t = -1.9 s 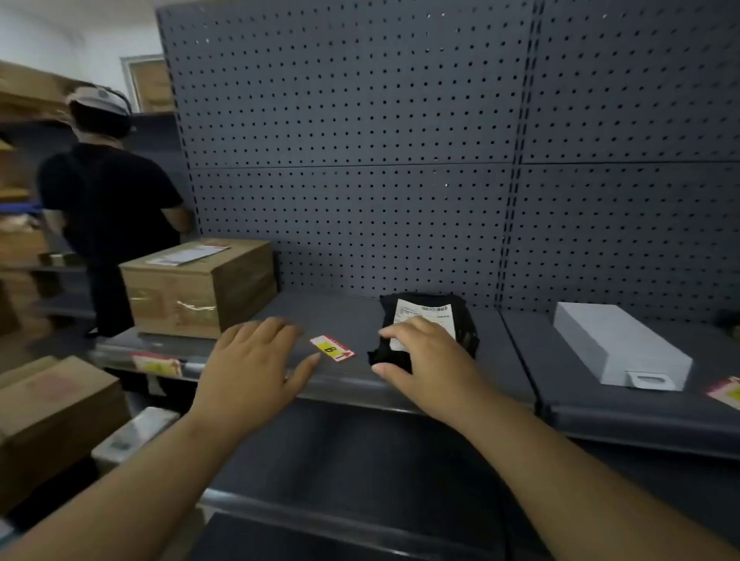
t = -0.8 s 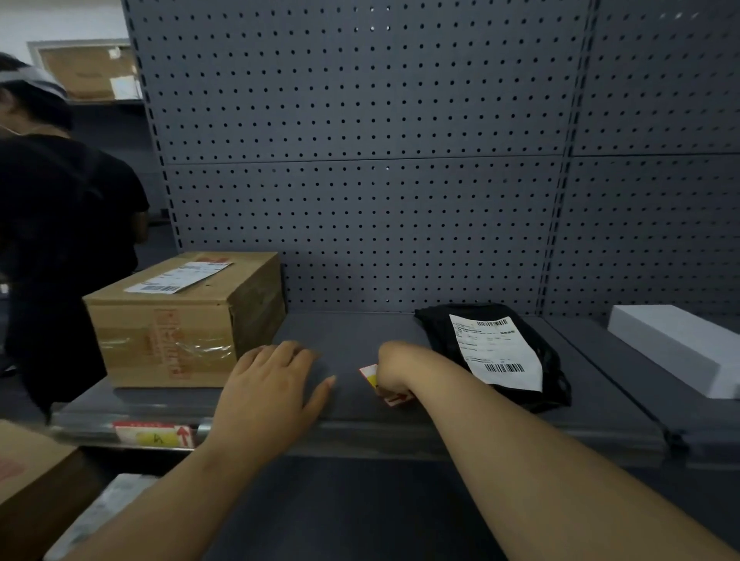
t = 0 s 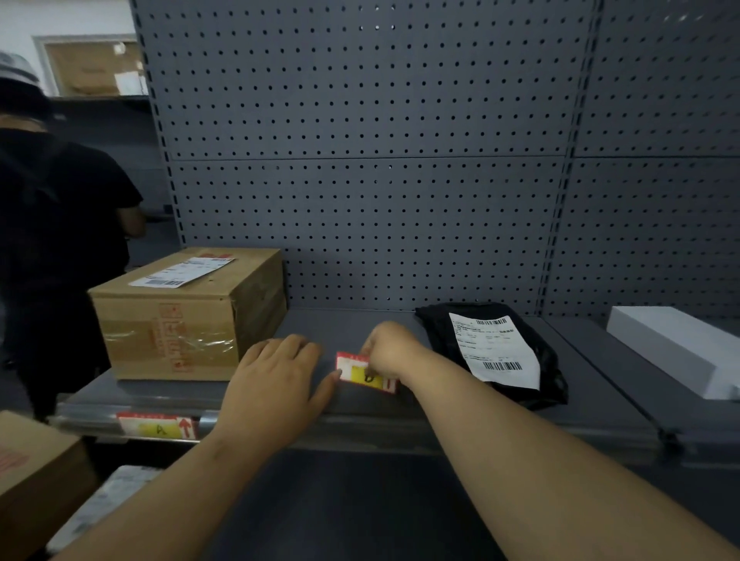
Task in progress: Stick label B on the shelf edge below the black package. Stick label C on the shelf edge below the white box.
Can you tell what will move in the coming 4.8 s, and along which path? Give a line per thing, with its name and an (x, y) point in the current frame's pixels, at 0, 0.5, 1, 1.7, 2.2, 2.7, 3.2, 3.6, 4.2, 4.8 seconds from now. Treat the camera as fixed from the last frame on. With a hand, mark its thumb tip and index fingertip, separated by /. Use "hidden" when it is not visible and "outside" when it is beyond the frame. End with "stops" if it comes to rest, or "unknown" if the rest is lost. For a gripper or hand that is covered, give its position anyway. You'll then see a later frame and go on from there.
red and yellow label B: (365, 372) (483, 318) (563, 381) (502, 414) (504, 432) (499, 434) (503, 436) stops
left hand: (336, 371)/(318, 360) (459, 424)/(444, 427) (457, 471)/(462, 446) (462, 484)/(464, 472) (460, 490)/(461, 448) (435, 505)/(451, 447) (453, 481)/(455, 461) (583, 392)/(565, 383) outside outside
right hand: (366, 365)/(365, 358) (491, 311)/(486, 306) (569, 370)/(562, 366) (518, 403)/(511, 402) (514, 415)/(506, 413) (509, 416)/(499, 414) (517, 396)/(515, 383) (645, 358)/(641, 350) outside outside

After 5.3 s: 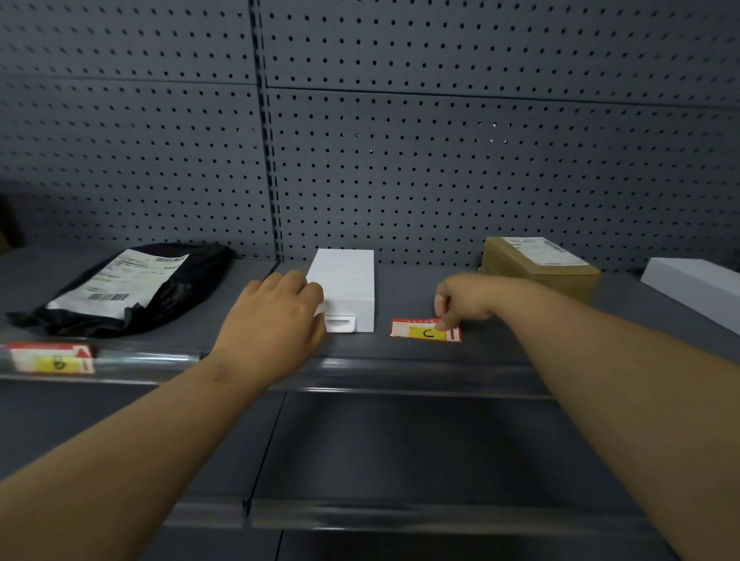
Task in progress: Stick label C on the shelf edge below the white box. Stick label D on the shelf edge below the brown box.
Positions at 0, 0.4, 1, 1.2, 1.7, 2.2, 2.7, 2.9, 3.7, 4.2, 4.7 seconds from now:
red and yellow label C: (425, 331) (401, 314) (340, 337) (338, 333) (327, 352) (332, 366) stops
red and yellow label D: (642, 333) (642, 333) (642, 333) (642, 333) (642, 333) (642, 333) (642, 333) (642, 333) (642, 333) (630, 331) (631, 299)
left hand: (309, 323)/(302, 311) (288, 366)/(284, 360) (273, 412)/(278, 384) (287, 383)/(289, 364) (274, 409)/(273, 395) (269, 430)/(285, 387) (263, 445)/(283, 391) (282, 422)/(286, 397) (567, 333)/(551, 315) (581, 339)/(564, 319) (581, 367)/(550, 362)
right hand: (435, 327)/(434, 319) (418, 307)/(412, 306) (358, 329)/(353, 326) (360, 322)/(353, 322) (348, 346)/(345, 341) (351, 353)/(352, 351) (351, 347)/(352, 336) (363, 329)/(365, 318) (650, 321)/(667, 322) (657, 347)/(688, 344) (672, 307)/(666, 308)

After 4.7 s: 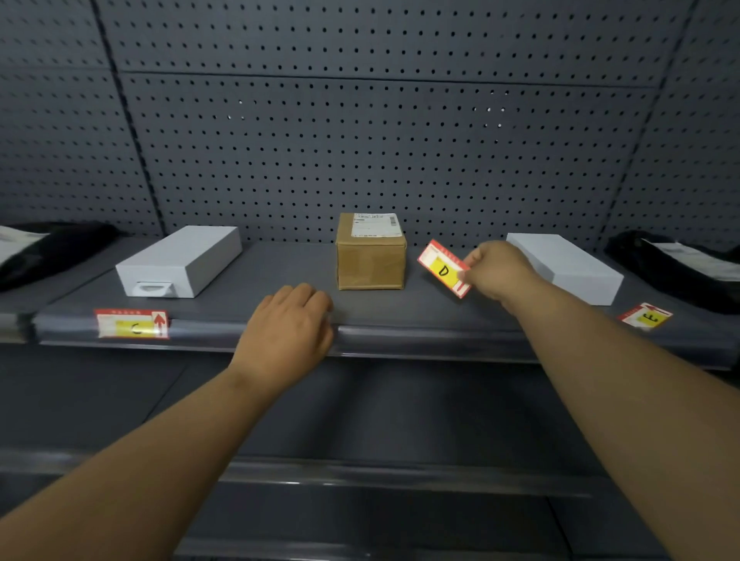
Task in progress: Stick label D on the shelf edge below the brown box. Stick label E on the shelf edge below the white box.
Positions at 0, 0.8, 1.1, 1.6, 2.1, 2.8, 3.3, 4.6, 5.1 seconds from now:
red and yellow label D: (446, 270) (359, 297) (359, 316) (358, 330) (363, 331) (376, 330) stops
red and yellow label E: (645, 317) (645, 317) (645, 317) (645, 317) (645, 317) (645, 317) (645, 317) (624, 322) (636, 291)
left hand: (324, 322)/(318, 321) (318, 336)/(317, 322) (314, 343)/(317, 326) (312, 348)/(315, 329) (300, 375)/(308, 347) (299, 375)/(305, 347) (385, 314)/(383, 287) (549, 325)/(546, 301) (585, 352)/(561, 352)
right hand: (458, 274)/(454, 275) (377, 295)/(375, 295) (377, 308)/(373, 308) (376, 318)/(373, 315) (381, 316)/(378, 311) (402, 310)/(398, 287) (504, 268)/(492, 249) (643, 324)/(656, 306) (680, 279)/(663, 259)

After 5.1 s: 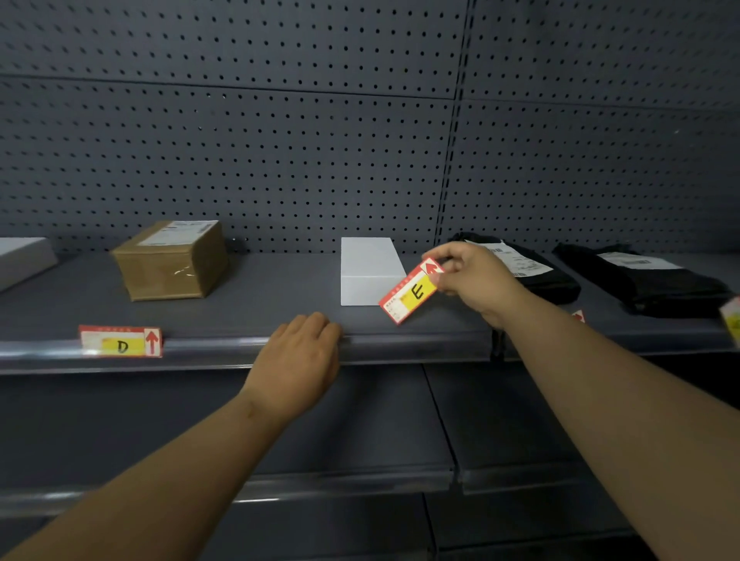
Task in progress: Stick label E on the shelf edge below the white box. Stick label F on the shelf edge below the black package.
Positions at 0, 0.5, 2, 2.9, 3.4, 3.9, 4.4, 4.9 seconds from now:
red and yellow label E: (412, 290) (383, 299) (377, 339) (367, 339) stops
red and yellow label F: (577, 316) (577, 316) (577, 316) (541, 336) (541, 323) (545, 334) (550, 335) (555, 339)
left hand: (330, 352)/(323, 353) (326, 366)/(326, 354) (318, 386)/(332, 351) (430, 342)/(424, 332) (519, 335)/(512, 317) (521, 330)/(518, 319) (514, 328)/(514, 320) (529, 325)/(517, 315)
right hand: (432, 277)/(420, 259) (407, 298)/(405, 280) (396, 325)/(405, 324) (543, 329)/(534, 307) (573, 321)/(561, 314) (568, 325)/(553, 317) (567, 325)/(568, 318) (610, 312)/(611, 292)

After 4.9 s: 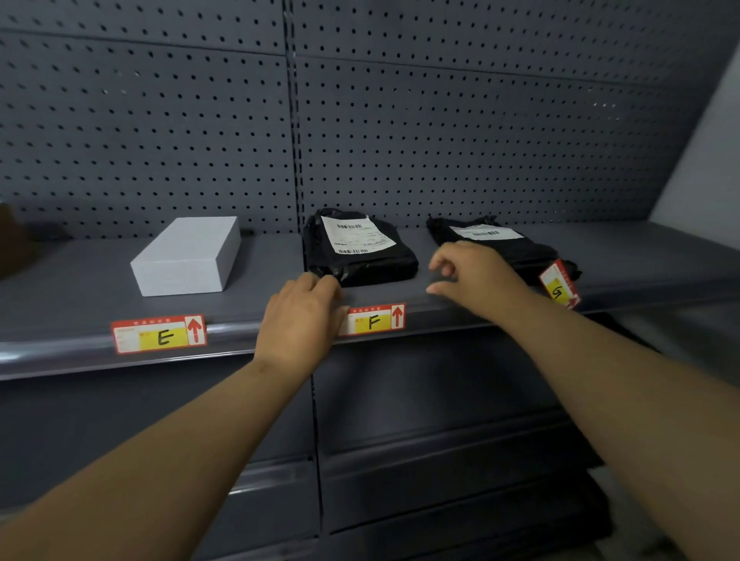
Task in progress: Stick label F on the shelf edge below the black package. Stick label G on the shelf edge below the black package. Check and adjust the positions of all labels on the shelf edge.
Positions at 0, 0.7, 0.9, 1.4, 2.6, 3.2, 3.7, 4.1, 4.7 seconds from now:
red and yellow label G: (560, 286) (558, 286) (552, 292) (543, 297) (544, 294) (552, 299) hidden hidden hidden
left hand: (341, 306)/(331, 296) (465, 279)/(458, 259) (489, 276)/(481, 259) (524, 283)/(517, 274) (513, 289)/(518, 273) (388, 251)/(368, 232) (30, 273)/(10, 248) outside outside
right hand: (427, 287)/(430, 266) (574, 283)/(569, 282) (559, 277)/(552, 276) (535, 289)/(529, 288) (579, 283)/(567, 282) (423, 260)/(437, 227) (129, 286)/(164, 240) outside outside

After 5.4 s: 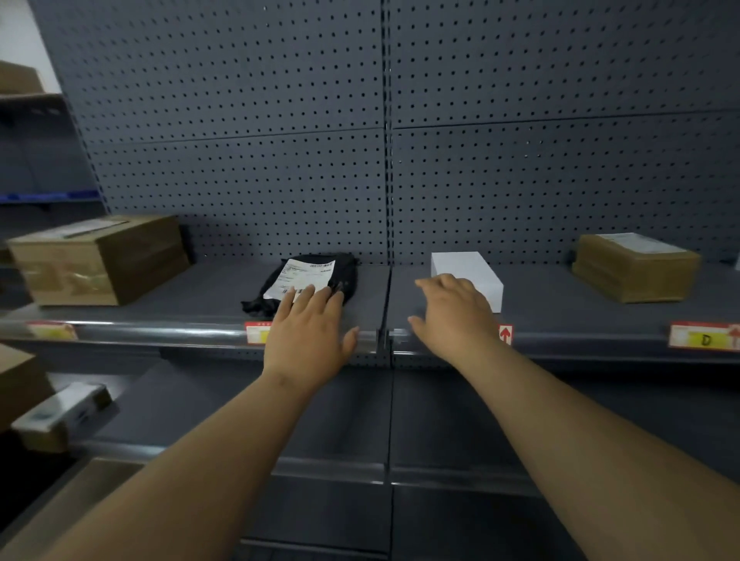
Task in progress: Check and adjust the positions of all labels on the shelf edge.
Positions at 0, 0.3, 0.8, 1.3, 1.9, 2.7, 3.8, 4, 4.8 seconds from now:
left hand: (356, 323)/(338, 284) (331, 332)/(312, 296) (263, 341)/(253, 306) (241, 349)/(247, 321) (249, 341)/(253, 320) (252, 334)/(256, 318) (250, 332)/(260, 317) (248, 335)/(260, 314) (243, 346)/(252, 329)
right hand: (409, 311)/(417, 274) (388, 320)/(396, 280) (332, 331)/(338, 296) (300, 332)/(296, 317) (300, 330)/(297, 312) (304, 336)/(301, 313) (306, 320)/(302, 314) (302, 325)/(297, 314) (295, 338)/(287, 313)

